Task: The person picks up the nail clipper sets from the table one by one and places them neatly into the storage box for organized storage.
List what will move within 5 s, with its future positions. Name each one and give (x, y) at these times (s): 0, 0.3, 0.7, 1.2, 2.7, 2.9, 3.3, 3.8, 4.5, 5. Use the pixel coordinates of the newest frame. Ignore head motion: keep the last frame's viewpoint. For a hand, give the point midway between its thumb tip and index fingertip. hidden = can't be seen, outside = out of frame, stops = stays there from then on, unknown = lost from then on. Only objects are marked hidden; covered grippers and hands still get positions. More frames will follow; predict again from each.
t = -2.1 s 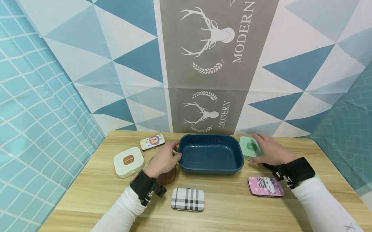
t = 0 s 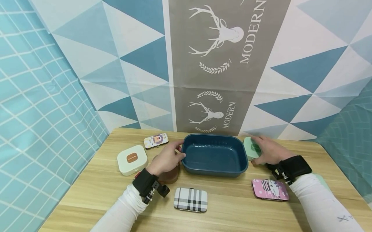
mint green square nail clipper case: (255, 148) (255, 147) (256, 145) (258, 142) (247, 138) (244, 139) (241, 140) (236, 142) (231, 145) (229, 149)
right hand: (249, 150) (250, 149) (252, 147) (254, 144) (244, 140) (242, 140) (237, 142) (232, 143) (226, 147) (224, 150)

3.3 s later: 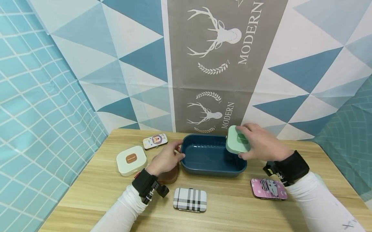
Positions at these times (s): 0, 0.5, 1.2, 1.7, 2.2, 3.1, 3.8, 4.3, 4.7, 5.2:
mint green square nail clipper case: (239, 140) (234, 142) (230, 145) (227, 148) (226, 152) (224, 154) stops
right hand: (236, 142) (231, 143) (225, 147) (223, 150) (221, 153) (219, 156) stops

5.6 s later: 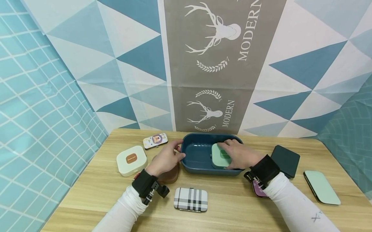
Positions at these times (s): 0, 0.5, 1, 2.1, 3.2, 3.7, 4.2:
right hand: (219, 157) (220, 157) (222, 153) (236, 143) (253, 141) (258, 142) (265, 146)

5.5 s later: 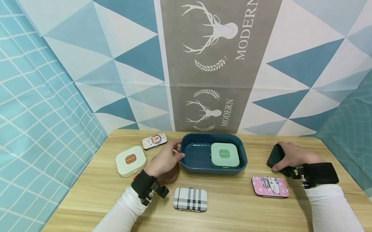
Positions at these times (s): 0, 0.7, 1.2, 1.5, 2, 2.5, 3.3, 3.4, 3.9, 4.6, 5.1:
dark green nail clipper case: (281, 159) (281, 159) (282, 159) (282, 159) (279, 156) (275, 152) (269, 147) (269, 146) (264, 145) (259, 142) (253, 138)
right hand: (276, 156) (276, 157) (277, 157) (277, 157) (275, 156) (271, 150) (267, 144) (266, 143) (264, 142) (258, 139) (252, 137)

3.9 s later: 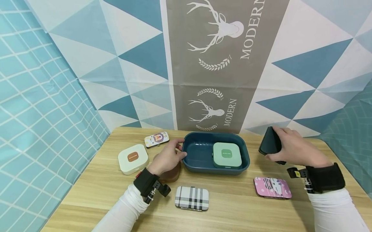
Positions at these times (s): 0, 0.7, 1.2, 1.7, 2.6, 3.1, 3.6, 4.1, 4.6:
dark green nail clipper case: (273, 145) (268, 142) (261, 140) (253, 139) (239, 139) (231, 139) (224, 141) (217, 142) (210, 144)
right hand: (268, 142) (262, 140) (255, 137) (246, 137) (233, 137) (224, 137) (218, 139) (210, 140) (204, 142)

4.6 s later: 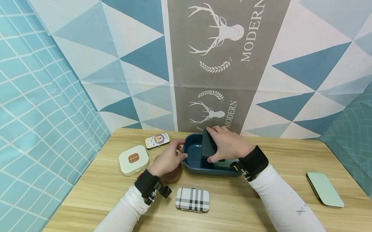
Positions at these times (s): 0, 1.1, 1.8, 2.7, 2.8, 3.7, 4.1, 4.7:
dark green nail clipper case: (211, 146) (201, 150) (198, 152) (196, 153) (196, 153) (195, 155) stops
right hand: (204, 144) (195, 148) (192, 150) (190, 153) (190, 153) (191, 156) stops

